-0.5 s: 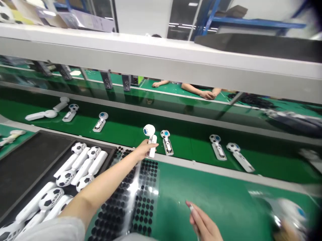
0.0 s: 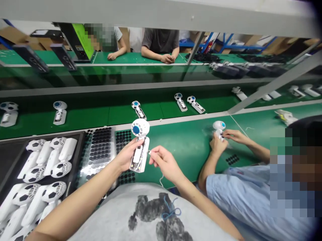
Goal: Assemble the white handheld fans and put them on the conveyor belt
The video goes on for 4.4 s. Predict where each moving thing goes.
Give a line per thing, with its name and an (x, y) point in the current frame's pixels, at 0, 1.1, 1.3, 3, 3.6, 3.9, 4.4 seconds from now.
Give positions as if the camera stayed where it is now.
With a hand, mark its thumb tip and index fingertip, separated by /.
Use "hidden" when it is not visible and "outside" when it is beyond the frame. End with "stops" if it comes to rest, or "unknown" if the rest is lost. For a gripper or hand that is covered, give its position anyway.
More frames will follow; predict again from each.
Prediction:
white handheld fan with blue center: (140, 145) (147, 158) (148, 155) (173, 134) stops
white handheld fan with blue center: (60, 112) (60, 112) (60, 112) (89, 107) (125, 128) (143, 144) (149, 155)
thin white charging cable: (161, 174) (167, 181) (166, 176) (161, 157) (156, 166) (163, 175) (168, 182)
left hand: (144, 142)/(145, 140) (153, 152)/(152, 149) (155, 150)/(153, 148) (97, 107)/(90, 107) (127, 121)/(131, 125) (148, 137)/(149, 138) (156, 149)/(155, 143)
right hand: (151, 152)/(151, 156) (153, 163)/(155, 166) (154, 159)/(153, 165) (204, 126)/(200, 131) (150, 147)/(151, 155) (153, 152)/(152, 158) (155, 161)/(156, 169)

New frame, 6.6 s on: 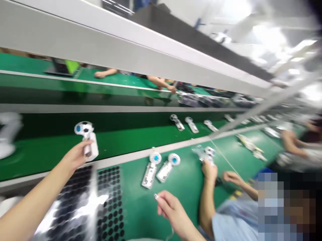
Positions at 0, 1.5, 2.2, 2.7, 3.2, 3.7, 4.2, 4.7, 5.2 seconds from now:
white soccer-pattern handheld fan: (88, 141) (174, 216) (155, 208) (141, 165) (144, 168) stops
white handheld fan with blue center: outside outside outside outside outside (60, 147) (128, 183) outside outside
thin white charging cable: (169, 221) outside outside outside (187, 234) (164, 198) (178, 240) outside outside
left hand: (102, 147)/(103, 144) (172, 200)/(169, 202) (152, 191)/(152, 199) (143, 159)/(143, 164) (127, 155)/(122, 151) (71, 148)/(65, 144) (121, 163)/(130, 163) (162, 194)/(169, 199) (173, 216)/(171, 216)
right hand: (158, 197)/(157, 204) (181, 226)/(183, 237) (173, 221)/(168, 225) (180, 210)/(176, 215) (175, 204)/(169, 207) (165, 200)/(161, 197) (165, 204)/(163, 207) (175, 225)/(174, 229) outside

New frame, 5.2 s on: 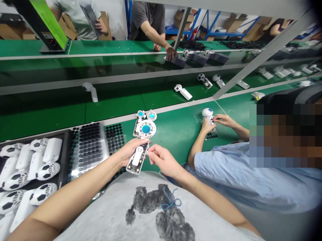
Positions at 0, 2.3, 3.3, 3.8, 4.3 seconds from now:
white handheld fan with blue center: (141, 147) (211, 114) stops
white handheld fan with blue center: (91, 91) (121, 104) (142, 139) (144, 145) (145, 141)
thin white charging cable: (159, 170) (164, 154) (163, 167) (163, 167) (163, 164)
left hand: (149, 140)/(151, 143) (128, 106)/(130, 105) (147, 135)/(148, 130) (151, 140)/(150, 135) (152, 138)/(151, 132)
right hand: (149, 153)/(149, 157) (158, 133)/(157, 136) (151, 146)/(151, 150) (151, 149)/(152, 153) (150, 147)/(151, 151)

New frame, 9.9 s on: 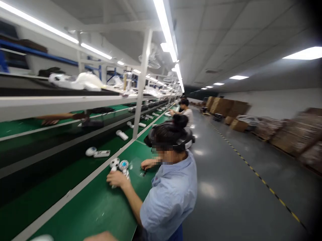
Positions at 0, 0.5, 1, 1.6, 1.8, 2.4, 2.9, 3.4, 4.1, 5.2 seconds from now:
white handheld fan with blue center: hidden outside outside outside (89, 212) (89, 204) stops
white soccer-pattern handheld fan: hidden hidden hidden hidden hidden hidden outside outside outside (54, 228)
right hand: outside outside outside (100, 233)/outside (109, 197)/(108, 202) unknown

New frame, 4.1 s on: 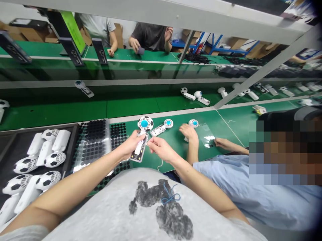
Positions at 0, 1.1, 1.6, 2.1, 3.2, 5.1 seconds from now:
white soccer-pattern handheld fan: (141, 139) (147, 124) (151, 121) stops
white handheld fan with blue center: (84, 88) (84, 88) (97, 85) (113, 92) (142, 140) (149, 128)
white soccer-pattern handheld fan: (3, 109) (3, 109) (3, 109) (3, 109) (3, 109) (56, 96)
thin white charging cable: (160, 163) hidden hidden hidden (159, 166) (145, 144)
left hand: (146, 134)/(144, 134) (150, 124)/(144, 120) (102, 88)/(97, 90) (119, 101)/(119, 101) (146, 137)/(146, 138) (71, 105)/(69, 104)
right hand: (148, 143)/(149, 148) (197, 123)/(195, 126) unknown

